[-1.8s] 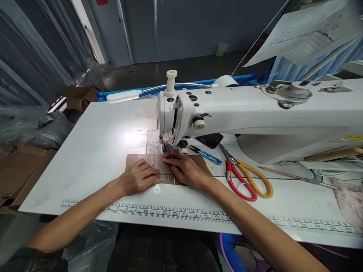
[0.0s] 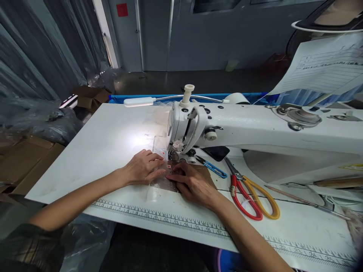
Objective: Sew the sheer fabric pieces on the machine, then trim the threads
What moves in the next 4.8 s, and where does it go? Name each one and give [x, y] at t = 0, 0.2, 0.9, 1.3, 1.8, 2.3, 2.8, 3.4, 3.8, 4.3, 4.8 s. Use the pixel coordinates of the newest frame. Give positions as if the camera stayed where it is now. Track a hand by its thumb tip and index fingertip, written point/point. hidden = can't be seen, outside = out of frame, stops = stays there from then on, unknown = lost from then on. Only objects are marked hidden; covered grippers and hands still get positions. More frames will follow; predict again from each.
left hand: [164, 170]/[163, 164] [165, 171]/[164, 166] [164, 173]/[163, 165] [165, 176]/[165, 164] [164, 175]/[166, 167] [164, 171]/[166, 164] [164, 165]/[166, 159] [165, 167]/[167, 156] [166, 167]/[167, 157] [158, 184]/[159, 183] [159, 178]/[159, 181]
right hand: [177, 179]/[166, 179] [177, 180]/[166, 179] [177, 179]/[165, 178] [176, 180]/[164, 178] [177, 179]/[165, 177] [177, 179]/[165, 177] [177, 176]/[166, 170] stops

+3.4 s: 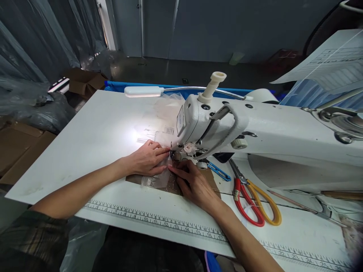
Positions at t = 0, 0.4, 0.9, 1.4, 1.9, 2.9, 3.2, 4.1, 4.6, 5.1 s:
sheer fabric strip: [163, 160] [164, 158] [164, 161] [164, 161] [163, 161] [163, 155] [163, 155] [165, 152] [165, 153] [165, 156]
left hand: [166, 166]/[169, 154] [167, 167]/[169, 155] [159, 186]/[160, 184] [161, 180]/[160, 182] [159, 184]/[160, 184] [159, 180]/[161, 183] [162, 179]/[163, 180] [165, 169]/[168, 171] [166, 177]/[166, 178] [165, 176]/[166, 178]
right hand: [179, 176]/[167, 168] [179, 176]/[167, 168] [178, 175]/[168, 167] [178, 175]/[168, 167] [178, 175]/[168, 167] [179, 174]/[169, 166] [178, 172]/[170, 163] [179, 181]/[165, 174] [180, 183]/[166, 179] [180, 175]/[170, 166]

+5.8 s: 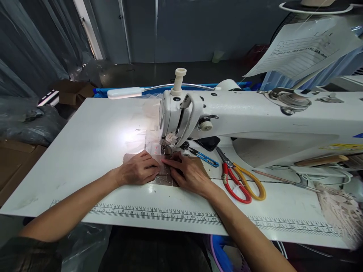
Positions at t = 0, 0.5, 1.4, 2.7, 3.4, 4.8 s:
blue thread snips: [205, 158] [205, 158] [205, 158] [205, 158] hidden [161, 154]
sheer fabric strip: [155, 150] [155, 150] [154, 145] [150, 137] [149, 134] [145, 138]
left hand: [158, 170]/[158, 172] [158, 171]/[158, 172] [157, 177]/[156, 172] [158, 172]/[160, 155] [159, 170]/[159, 152] [142, 146]/[150, 144]
right hand: [172, 168]/[161, 160] [172, 169]/[160, 165] [170, 169]/[162, 161] [170, 163]/[164, 156] [182, 156]/[182, 153] [169, 163]/[162, 152]

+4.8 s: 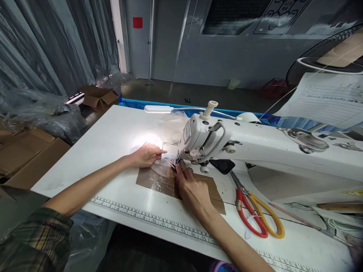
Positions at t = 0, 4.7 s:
blue thread snips: [175, 167] [161, 260]
sheer fabric strip: [163, 150] [154, 165]
left hand: [160, 156]/[166, 155] [52, 267]/[55, 269]
right hand: [184, 177]/[177, 166] [143, 249]/[145, 244]

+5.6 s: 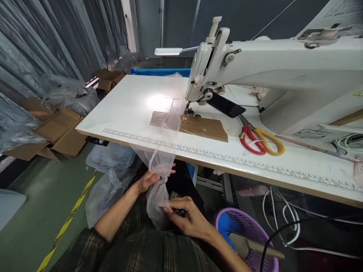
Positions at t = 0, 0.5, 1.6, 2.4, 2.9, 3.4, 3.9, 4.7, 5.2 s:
blue thread snips: [180, 212] [193, 193] [160, 177] [164, 181] [176, 181] [170, 177] [166, 178] [171, 181] [179, 190]
sheer fabric piece: [157, 201] [160, 186] [150, 189] [148, 191] [149, 186] [142, 193] [141, 197] [147, 200] [157, 202]
left hand: [161, 176]/[171, 180] [153, 172]/[147, 175] [154, 180]/[156, 181] [155, 180]/[155, 183] [143, 175]/[143, 172] [154, 164]/[158, 187] [160, 183]/[160, 184] [163, 180]/[162, 177] [155, 210]/[159, 205]
right hand: [165, 209]/[157, 211] [177, 191]/[170, 193] [159, 174]/[159, 186] [166, 173]/[159, 181] [165, 182]/[166, 182] [159, 180]/[158, 175] [168, 177]/[162, 181] [162, 182]/[162, 180] [168, 200]/[168, 193]

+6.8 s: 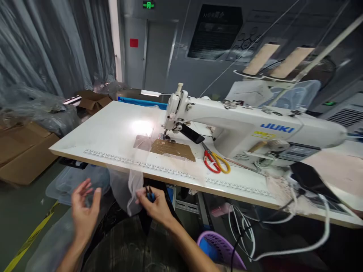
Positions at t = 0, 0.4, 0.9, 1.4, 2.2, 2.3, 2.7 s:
blue thread snips: [150, 195] [147, 216] [150, 193] [140, 187] [139, 195] [141, 197] [185, 184]
sheer fabric piece: [133, 193] [130, 218] [134, 204] [132, 200] [132, 207] [133, 208] [165, 198]
left hand: [104, 189]/[94, 182] [133, 194]/[142, 187] [138, 194]/[136, 193] [137, 193]/[136, 196] [136, 196]/[133, 200] [137, 197]/[135, 201] [136, 189]/[136, 185]
right hand: [138, 191]/[137, 197] [133, 218]/[132, 226] [148, 188]/[141, 195] [142, 183]/[141, 197] [139, 192]/[145, 205] [141, 197]/[143, 209] [171, 181]/[168, 182]

